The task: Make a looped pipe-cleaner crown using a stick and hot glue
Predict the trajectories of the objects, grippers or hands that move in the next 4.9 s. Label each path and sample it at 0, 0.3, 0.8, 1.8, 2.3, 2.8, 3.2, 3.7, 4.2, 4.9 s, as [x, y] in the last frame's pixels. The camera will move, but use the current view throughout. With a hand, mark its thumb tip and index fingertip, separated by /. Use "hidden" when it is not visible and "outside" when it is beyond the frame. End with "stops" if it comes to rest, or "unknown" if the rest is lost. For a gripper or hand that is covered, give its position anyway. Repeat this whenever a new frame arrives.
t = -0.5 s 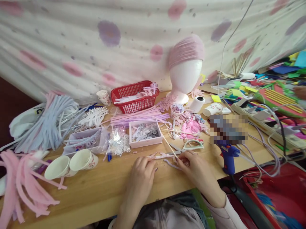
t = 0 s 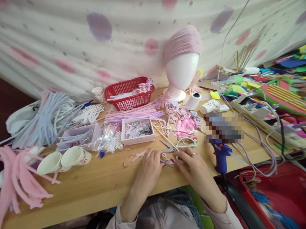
pink patterned ribbon: [137, 156] [137, 156] [137, 156] [121, 149] [132, 159] stops
short lavender pipe cleaner piece: [167, 163] [165, 162] [171, 157] [115, 158] [130, 150] [128, 153] [133, 152] hidden hidden [98, 162]
left hand: [162, 162]/[164, 158] [161, 163]/[164, 162] [167, 162]/[169, 165] [112, 160]/[112, 157] [125, 155]/[131, 148] [124, 154]/[125, 153] [127, 157]/[122, 155] [126, 171]/[135, 171] [108, 169]/[117, 164] [91, 180]/[95, 178]
right hand: [176, 156]/[174, 157] [171, 160]/[169, 162] [176, 155]/[174, 158] [138, 153]/[134, 151] [162, 144]/[160, 144] [158, 135]/[155, 138] [159, 144]/[159, 141] [124, 155]/[125, 158] [119, 153]/[125, 155] [121, 150]/[119, 155]

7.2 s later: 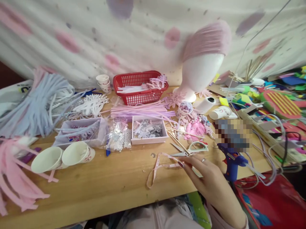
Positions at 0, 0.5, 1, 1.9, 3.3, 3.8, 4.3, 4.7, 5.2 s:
right hand: [184, 161]/[177, 160] [168, 156]/[164, 158] [148, 113]/[147, 110] [125, 112]/[125, 108] [152, 139]/[139, 138] [140, 105]/[138, 108] [122, 132]/[113, 108] [123, 164]/[111, 150] [121, 160]/[118, 140]

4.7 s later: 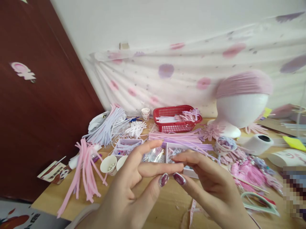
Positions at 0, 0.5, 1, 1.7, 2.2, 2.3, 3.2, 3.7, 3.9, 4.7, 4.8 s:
long pink pipe cleaner: hidden hidden hidden hidden hidden hidden [158, 122] [160, 147] [159, 160] [159, 167] [159, 168]
long lavender pipe cleaner: hidden hidden hidden hidden hidden hidden hidden [161, 149] [160, 162] [160, 169] [160, 170]
left hand: [162, 174]/[160, 141] [175, 169]/[175, 159] [185, 167]/[181, 169] [142, 183]/[137, 206] [133, 197]/[129, 176] [132, 197]/[131, 180] [140, 188]/[143, 175] [157, 172]/[155, 161] [166, 162]/[166, 156] [151, 153]/[151, 151] [150, 152]/[149, 150]
right hand: [176, 174]/[174, 161] [173, 172]/[174, 158] [183, 172]/[183, 169] [275, 170]/[268, 196] [178, 135]/[178, 131] [173, 138]/[173, 135] [176, 123]/[175, 127] [174, 162]/[171, 167] [170, 177]/[165, 175] [179, 189]/[181, 202] [180, 188]/[183, 202]

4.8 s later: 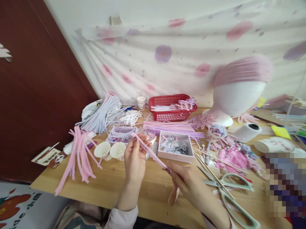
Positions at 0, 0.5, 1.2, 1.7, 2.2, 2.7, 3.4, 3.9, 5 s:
long pink pipe cleaner: [150, 152] [152, 161] [171, 173] [183, 178] [185, 191] [180, 180] [175, 185] [179, 172] [158, 161]
long lavender pipe cleaner: [151, 154] [153, 163] [171, 174] [184, 180] [186, 193] [181, 182] [176, 186] [184, 177] [161, 163]
left hand: [141, 137]/[141, 136] [132, 138]/[130, 136] [138, 145]/[135, 137] [140, 139]/[144, 135] [142, 141]/[140, 142] [138, 142]/[136, 143] [152, 154]/[150, 172] [143, 158]/[142, 167] [156, 160]/[154, 162]
right hand: [169, 169]/[171, 181] [174, 177]/[175, 188] [208, 197]/[203, 212] [230, 214]/outside outside [229, 215]/[216, 228] [180, 189]/[178, 188] [195, 186]/[193, 191] [200, 168]/[191, 169]

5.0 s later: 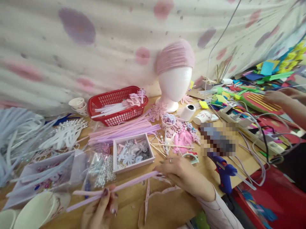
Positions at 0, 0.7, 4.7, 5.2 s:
long pink pipe cleaner: [112, 189] [128, 203] [119, 198] [139, 190]
long lavender pipe cleaner: [117, 188] [134, 186] [126, 197] [126, 197]
left hand: [110, 190]/[112, 187] [108, 201]/[105, 196] [113, 227]/[108, 220] [118, 208]/[123, 208]
right hand: [160, 169]/[153, 173] [174, 175]/[172, 179] [163, 165]/[159, 164] [167, 154]/[162, 153]

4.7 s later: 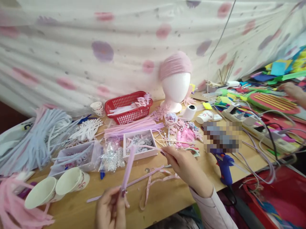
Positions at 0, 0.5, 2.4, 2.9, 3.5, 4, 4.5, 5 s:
long pink pipe cleaner: [128, 169] [143, 167] [121, 171] stops
left hand: [123, 193]/[119, 191] [126, 186]/[131, 186] [117, 196]/[123, 196] [105, 192]/[109, 200] [126, 178]/[129, 188] [133, 173]/[135, 184] [135, 173]/[137, 183] [134, 174]/[130, 184]
right hand: [164, 152]/[161, 154] [168, 144]/[164, 144] unknown

